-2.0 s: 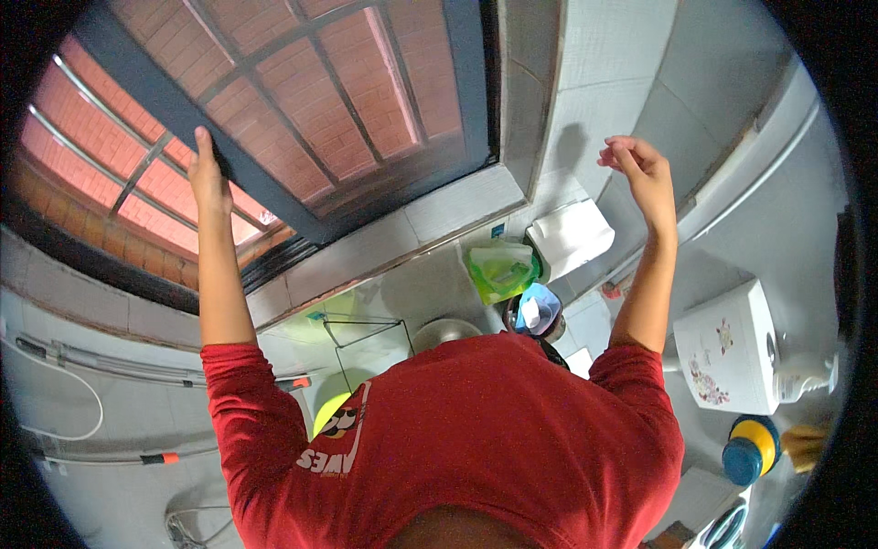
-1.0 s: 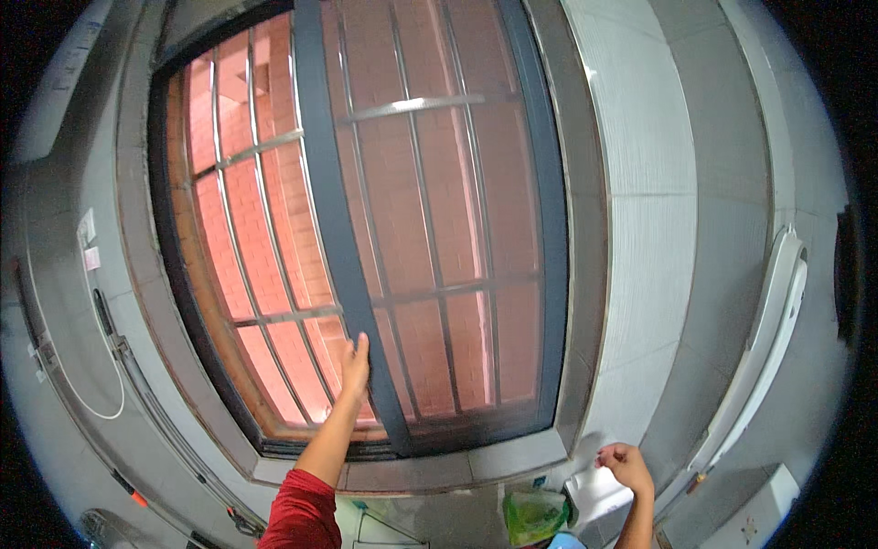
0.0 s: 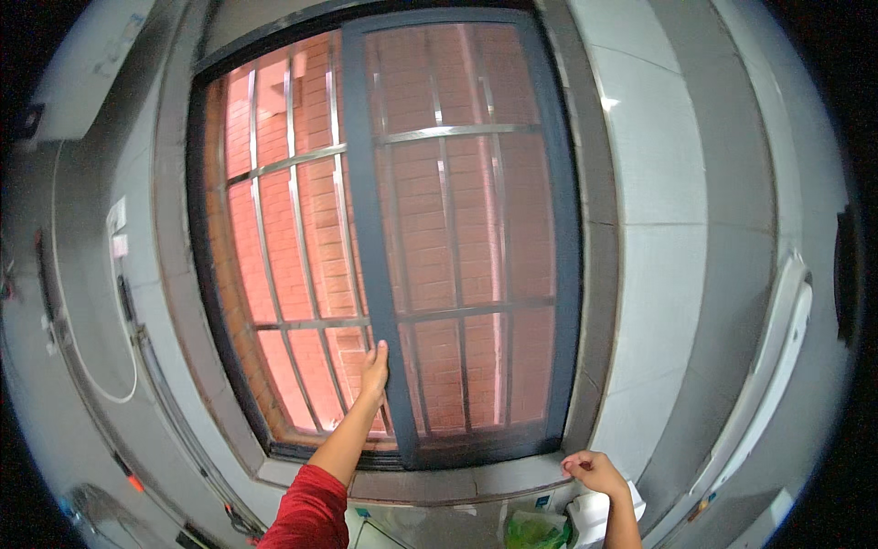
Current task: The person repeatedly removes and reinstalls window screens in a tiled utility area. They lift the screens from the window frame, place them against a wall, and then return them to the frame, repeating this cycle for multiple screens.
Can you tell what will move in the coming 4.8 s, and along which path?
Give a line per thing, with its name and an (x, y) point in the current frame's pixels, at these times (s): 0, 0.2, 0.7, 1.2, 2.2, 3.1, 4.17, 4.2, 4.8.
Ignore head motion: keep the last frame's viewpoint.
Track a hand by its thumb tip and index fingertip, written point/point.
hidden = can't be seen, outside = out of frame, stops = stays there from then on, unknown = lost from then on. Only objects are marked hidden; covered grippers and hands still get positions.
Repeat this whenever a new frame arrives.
gray-framed mesh window screen: (464, 226) (469, 224) (445, 224) (387, 233) (317, 248) (342, 301) (304, 294) (302, 290) (289, 248)
left hand: (381, 344)/(389, 344) (384, 345)/(396, 351) (362, 347)/(374, 350) (315, 347)/(327, 353) (251, 345)/(263, 350) (311, 442)/(310, 439) (345, 488)/(348, 487) (342, 489)/(345, 487) (251, 393)/(234, 385)
right hand: (569, 464)/(565, 464) (570, 403)/(570, 393) (549, 332)/(570, 309) (498, 328)/(499, 325) (416, 338)/(419, 334) (419, 337)/(440, 325) (368, 335)/(381, 323) stops

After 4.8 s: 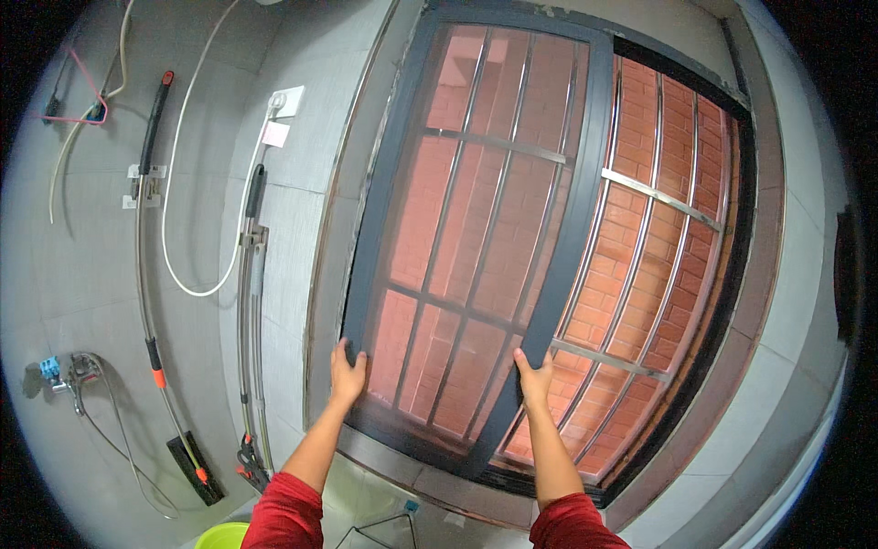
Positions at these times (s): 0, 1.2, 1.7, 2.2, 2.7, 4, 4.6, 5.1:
gray-framed mesh window screen: (477, 233) (488, 233) (491, 238) (490, 238) (493, 241) (491, 245) (485, 241) (475, 319)
left hand: (360, 354)/(342, 338) (368, 319)/(369, 323) (366, 322)/(366, 327) (363, 324)/(366, 329) (361, 326)/(365, 331) (356, 335)/(358, 341) (357, 321)/(361, 328) (377, 309)/(377, 317)
right hand: (519, 353)/(531, 344) (541, 351)/(552, 346) (542, 357)/(552, 352) (542, 361)/(552, 357) (548, 363)/(559, 359) (551, 372)/(561, 368) (548, 358)/(559, 351) (554, 338)/(561, 332)

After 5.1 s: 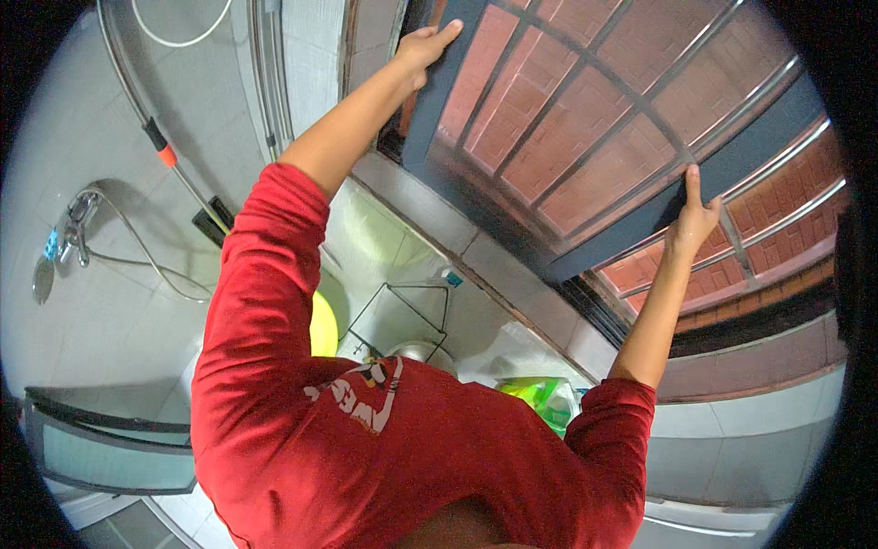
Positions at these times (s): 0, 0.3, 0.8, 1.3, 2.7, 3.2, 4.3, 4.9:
gray-framed mesh window screen: (604, 82) (598, 81) (593, 91) (553, 121) (501, 35) outside outside outside
left hand: (460, 26)/(457, 37) (470, 28)/(466, 38) (455, 21)/(457, 34) (435, 21)/(445, 33) (424, 25)/(399, 20) (424, 46)/(395, 24) (435, 51)/(408, 34) (442, 49)/(416, 33)
right hand: (691, 167)/(698, 164) (689, 166)/(697, 163) (684, 162)/(692, 159) (678, 161)/(688, 159) (643, 244)/(641, 237) (634, 195)/(637, 200) (634, 187)/(633, 189) (635, 180)/(638, 174)

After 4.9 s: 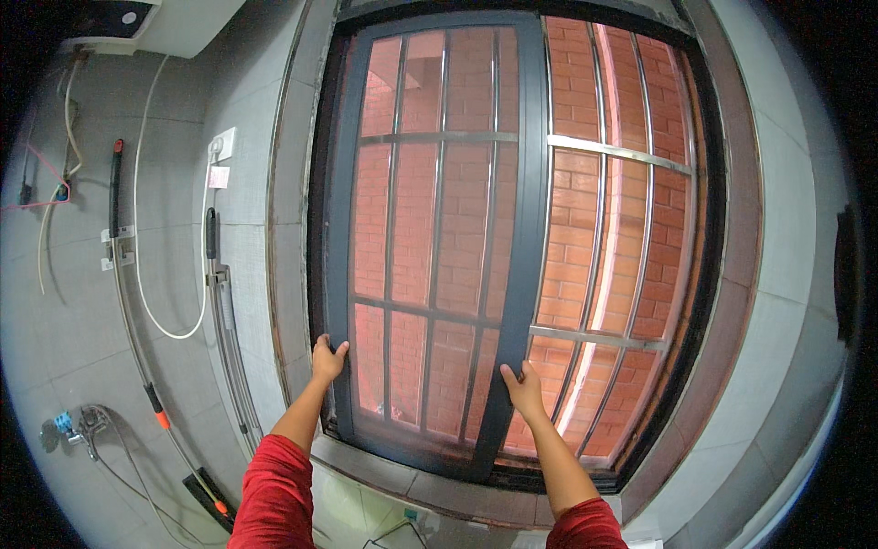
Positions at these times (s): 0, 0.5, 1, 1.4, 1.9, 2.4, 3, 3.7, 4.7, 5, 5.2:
gray-framed mesh window screen: (432, 233) (434, 234) (429, 233) (430, 321) (444, 367) (477, 399) (454, 466) (182, 526) hidden hidden hidden
left hand: (345, 344)/(326, 336) (348, 342)/(329, 335) (345, 344)/(325, 334) (331, 296)/(319, 291) (328, 263)/(321, 256) (355, 305)/(348, 291) (292, 506)/(271, 488) unknown
right hand: (503, 368)/(507, 361) (503, 361)/(511, 372) (508, 364)/(514, 365) (516, 318)/(533, 310) (571, 247)/(582, 256) unknown

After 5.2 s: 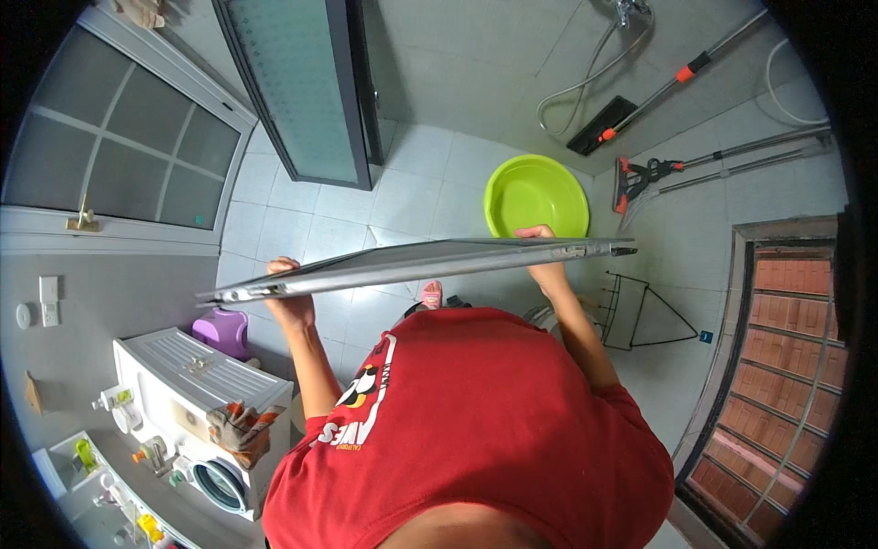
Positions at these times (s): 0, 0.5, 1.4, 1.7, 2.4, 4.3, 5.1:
gray-framed mesh window screen: (425, 261) (437, 236) (454, 134) (461, 106) (479, 39) stops
left hand: (252, 281)/(287, 270) (288, 224)/(311, 227) (350, 101)/(360, 112) (365, 71)/(367, 83) (392, 6)/(398, 11) (390, 164)/(387, 163) (425, 196)/(421, 196)
right hand: (513, 247)/(521, 236) (545, 214)/(542, 217) (558, 149)/(551, 150) (547, 130)/(548, 128) (548, 63)/(557, 64) (529, 242)/(530, 243) (462, 302)/(466, 302)

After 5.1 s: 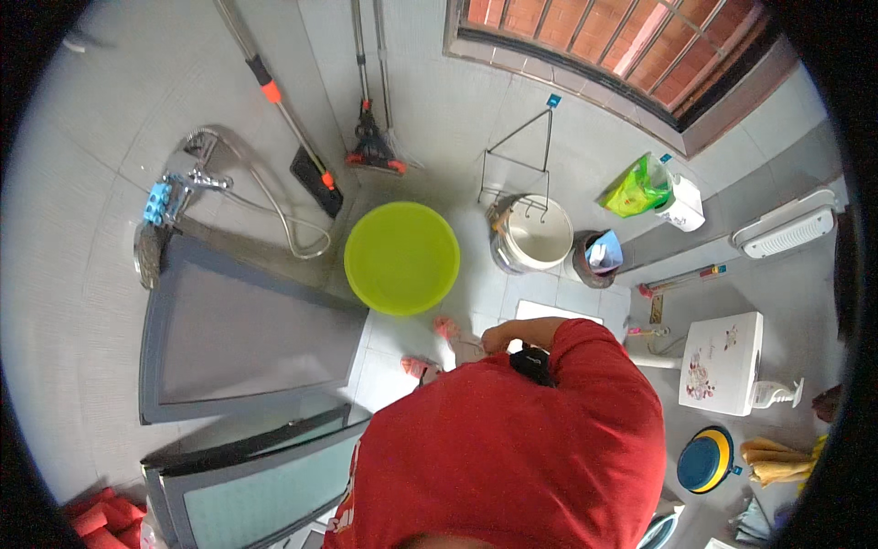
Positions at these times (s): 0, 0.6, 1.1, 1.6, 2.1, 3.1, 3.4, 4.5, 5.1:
gray-framed frosted glass window panel: (261, 497) (261, 497) (261, 497) (261, 497) (261, 497) (237, 501) (242, 510) (267, 490) (222, 475)
left hand: (397, 389)/(396, 391) (430, 430)/(429, 433) (480, 444)/(479, 446) (456, 500)/(457, 497) (386, 536)/(386, 530) outside/(191, 544) outside outside/(295, 547) (312, 535)/(302, 525)
right hand: (496, 355)/(495, 350) (514, 341)/(518, 344) (511, 326)/(507, 326) (440, 415)/(441, 410) (274, 442)/(273, 440) (210, 455)/(197, 434) (222, 468)/(205, 446) (327, 471)/(316, 447) (335, 437)/(329, 427)

